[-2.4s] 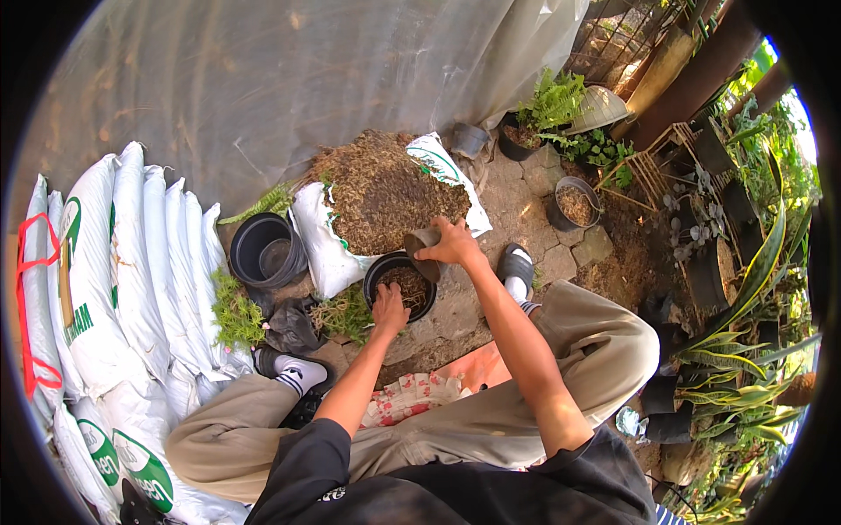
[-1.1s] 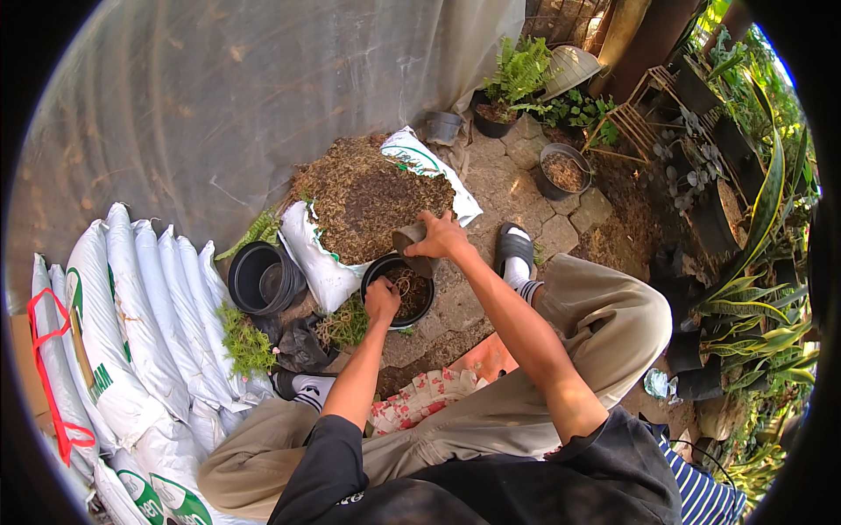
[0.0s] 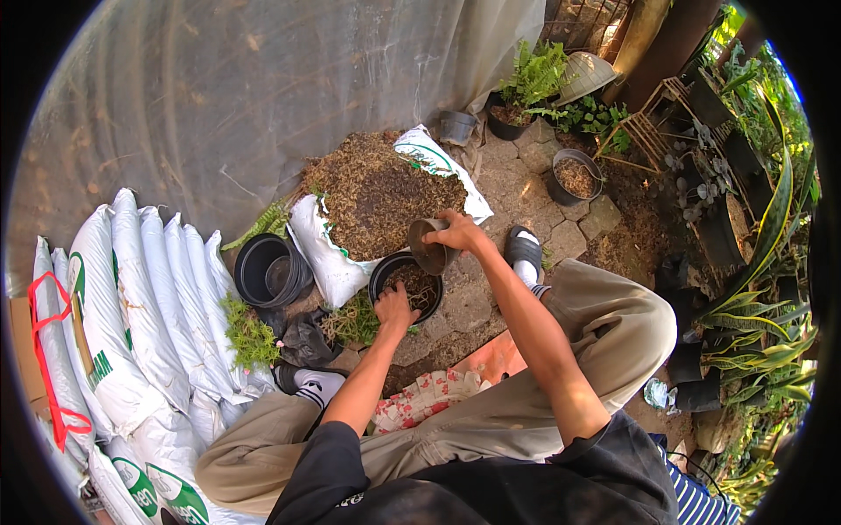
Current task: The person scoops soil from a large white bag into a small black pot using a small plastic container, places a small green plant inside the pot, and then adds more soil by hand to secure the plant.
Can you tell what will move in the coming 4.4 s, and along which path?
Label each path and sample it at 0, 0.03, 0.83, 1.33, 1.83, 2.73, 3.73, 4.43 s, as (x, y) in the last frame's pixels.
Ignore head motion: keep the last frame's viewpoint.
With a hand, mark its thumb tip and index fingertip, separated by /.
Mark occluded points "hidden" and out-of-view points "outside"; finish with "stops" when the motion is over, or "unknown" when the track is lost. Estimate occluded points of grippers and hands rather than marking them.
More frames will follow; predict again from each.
small brown-grey plastic scoop pot: (430, 244) (430, 244) (430, 244) (431, 245) (430, 244) (434, 243) (441, 190) (415, 196)
left hand: (419, 314)/(398, 285) (418, 314)/(398, 285) (410, 288)/(409, 280) (412, 289)/(416, 282) (415, 294)/(412, 278) (393, 283)/(401, 274) (402, 284)/(402, 279) (401, 287)/(400, 282)
right hand: (426, 240)/(442, 216) (426, 240)/(442, 216) (425, 241)/(442, 216) (425, 240)/(442, 217) (425, 239)/(442, 216) (431, 235)/(446, 217) (429, 205)/(459, 181) (402, 205)/(433, 191)

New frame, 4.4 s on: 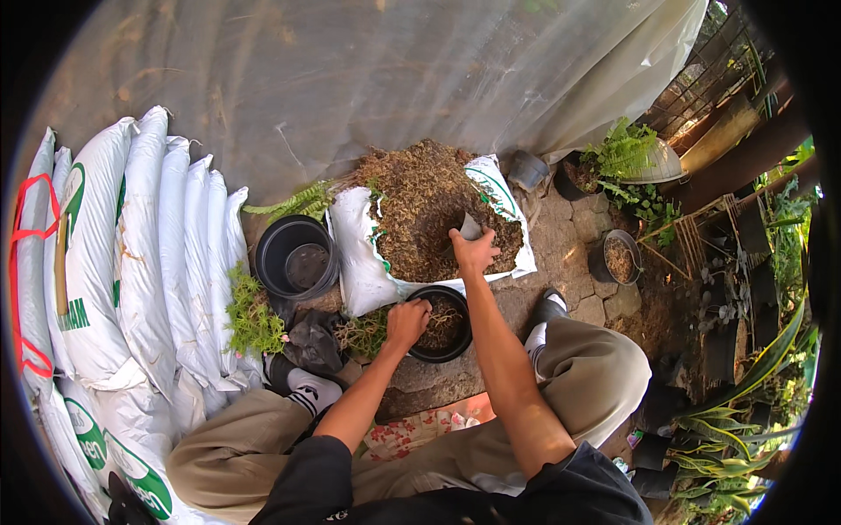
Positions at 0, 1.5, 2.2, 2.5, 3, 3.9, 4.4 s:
small brown-grey plastic scoop pot: (468, 228) (498, 288) (469, 294) (463, 290) (458, 290) (455, 299) (454, 301)
small green plant with pale roots: (438, 318) (431, 311) (421, 318) stops
left hand: (425, 315)/(426, 310) (420, 309)/(416, 308) (415, 316)/(412, 315) stops
right hand: (453, 234)/(486, 229) (514, 280)/(519, 258) (465, 307)/(479, 260) (457, 313)/(467, 260) (456, 314)/(467, 264) (453, 326)/(459, 271) (455, 330)/(456, 275)

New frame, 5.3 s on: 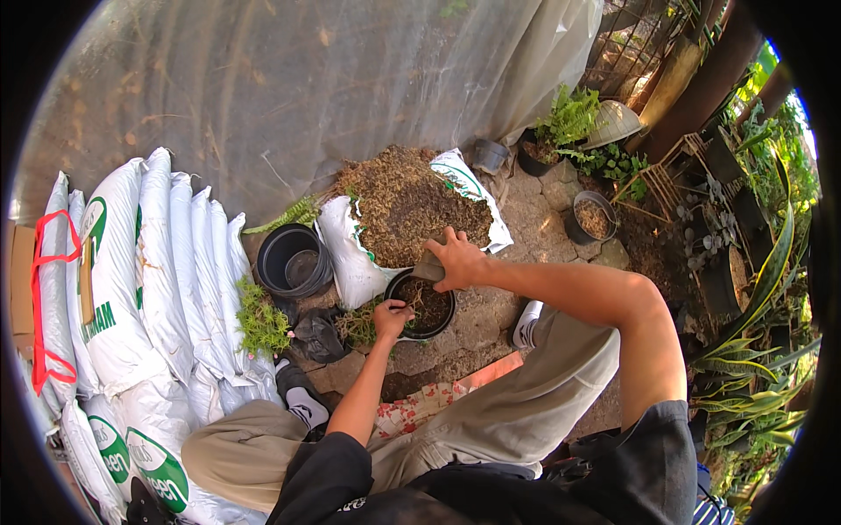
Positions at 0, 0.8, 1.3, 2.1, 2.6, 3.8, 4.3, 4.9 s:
small brown-grey plastic scoop pot: (431, 266) (478, 207) (433, 216) (427, 217) (427, 220) (440, 206) (467, 156) (460, 237)
right hand: (441, 291)/(428, 244) (468, 221)/(490, 194) (419, 230)/(445, 206) (419, 231)/(439, 208) (418, 233)/(436, 212) (446, 198)/(458, 199) (480, 140)/(478, 147) (473, 223)/(477, 211)

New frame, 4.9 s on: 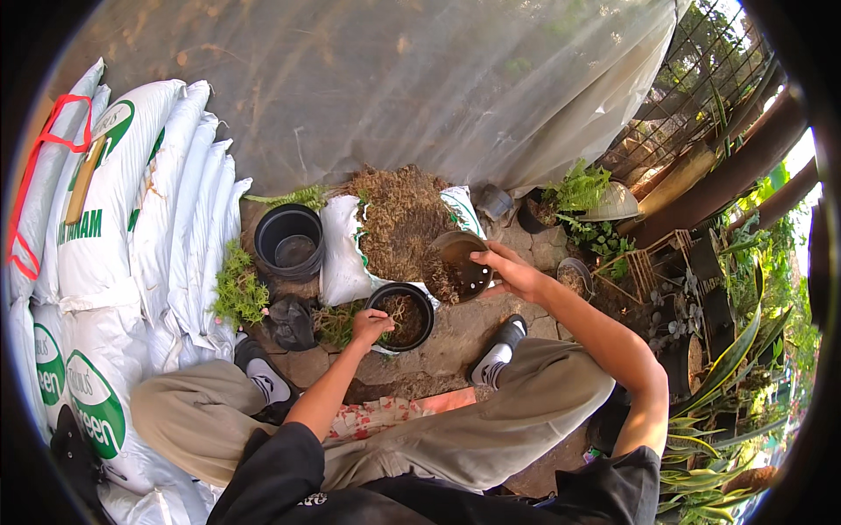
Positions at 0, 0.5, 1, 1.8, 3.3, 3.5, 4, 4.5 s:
small brown-grey plastic scoop pot: (459, 266) (448, 277) (447, 286) (438, 281) (430, 279) (425, 279) stops
right hand: (477, 257)/(478, 248) (455, 271)/(463, 253) (447, 287)/(462, 260) (433, 291)/(450, 257) (425, 297)/(435, 254) (424, 301)/(431, 256) stops

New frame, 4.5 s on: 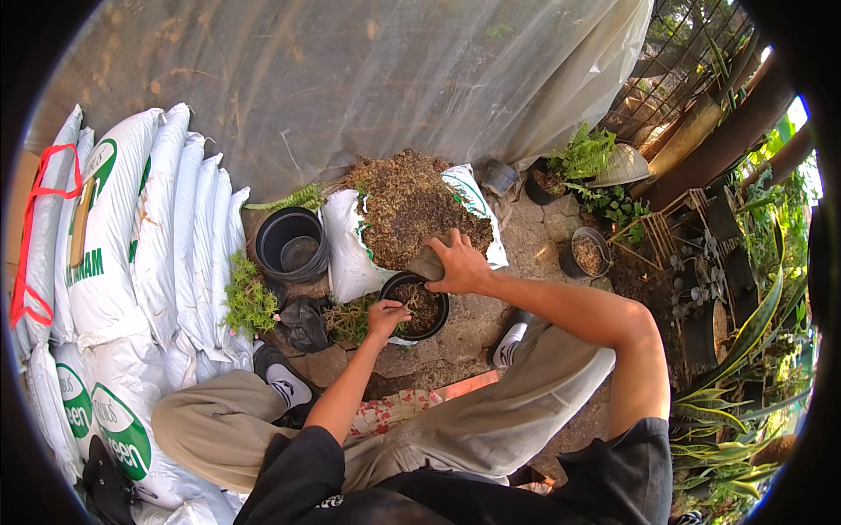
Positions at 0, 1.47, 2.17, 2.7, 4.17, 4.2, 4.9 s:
small brown-grey plastic scoop pot: (427, 265) (419, 271) (422, 276) (423, 275) (426, 267) (426, 267) (451, 251)
left hand: (405, 308)/(401, 306) (406, 307)/(402, 305) (406, 307)/(401, 305) (409, 307)/(404, 304) (422, 327)/(412, 311) stops
right hand: (431, 290)/(429, 242) (431, 295)/(420, 248) (430, 302)/(420, 254) (432, 302)/(420, 255) (429, 290)/(429, 244) (429, 290)/(429, 243) (447, 247)/(466, 226)

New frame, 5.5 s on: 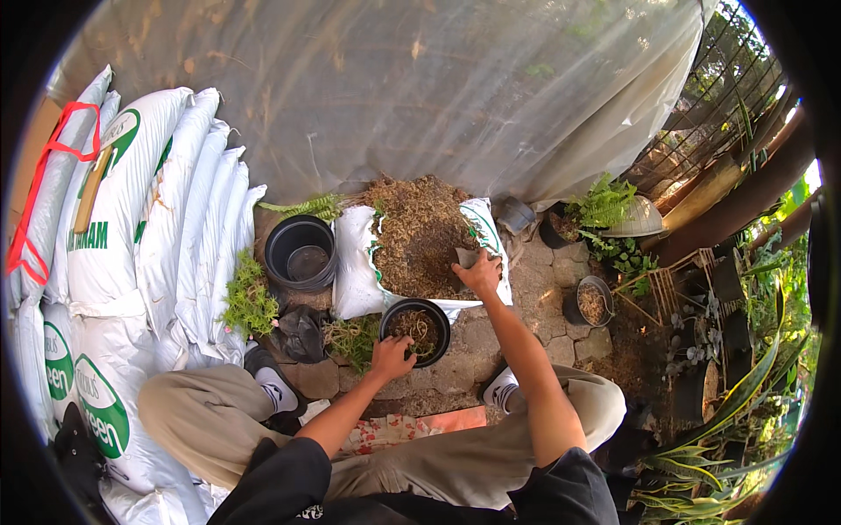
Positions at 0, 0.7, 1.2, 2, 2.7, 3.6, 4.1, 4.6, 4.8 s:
small brown-grey plastic scoop pot: (467, 259) (443, 254) (439, 267) (466, 235) (491, 284) (455, 308) stops
black plastic pot with soil: (414, 332) (411, 334) (414, 333) (416, 331) (428, 343) stops
left hand: (413, 357)/(409, 344) (412, 356)/(409, 344) (408, 359)/(409, 346) (402, 352)/(405, 341) (396, 347)/(402, 322) (411, 368)/(413, 342) (412, 370)/(408, 354) (423, 368)/(407, 365) (428, 371)/(415, 363)
right hand: (455, 269)/(484, 250) (432, 256)/(462, 254) (444, 254)/(460, 259) (483, 227)/(478, 229) (510, 275)/(509, 273) (462, 298)/(471, 282) (452, 300)/(462, 281) (452, 304)/(464, 283) (449, 308)/(462, 282)

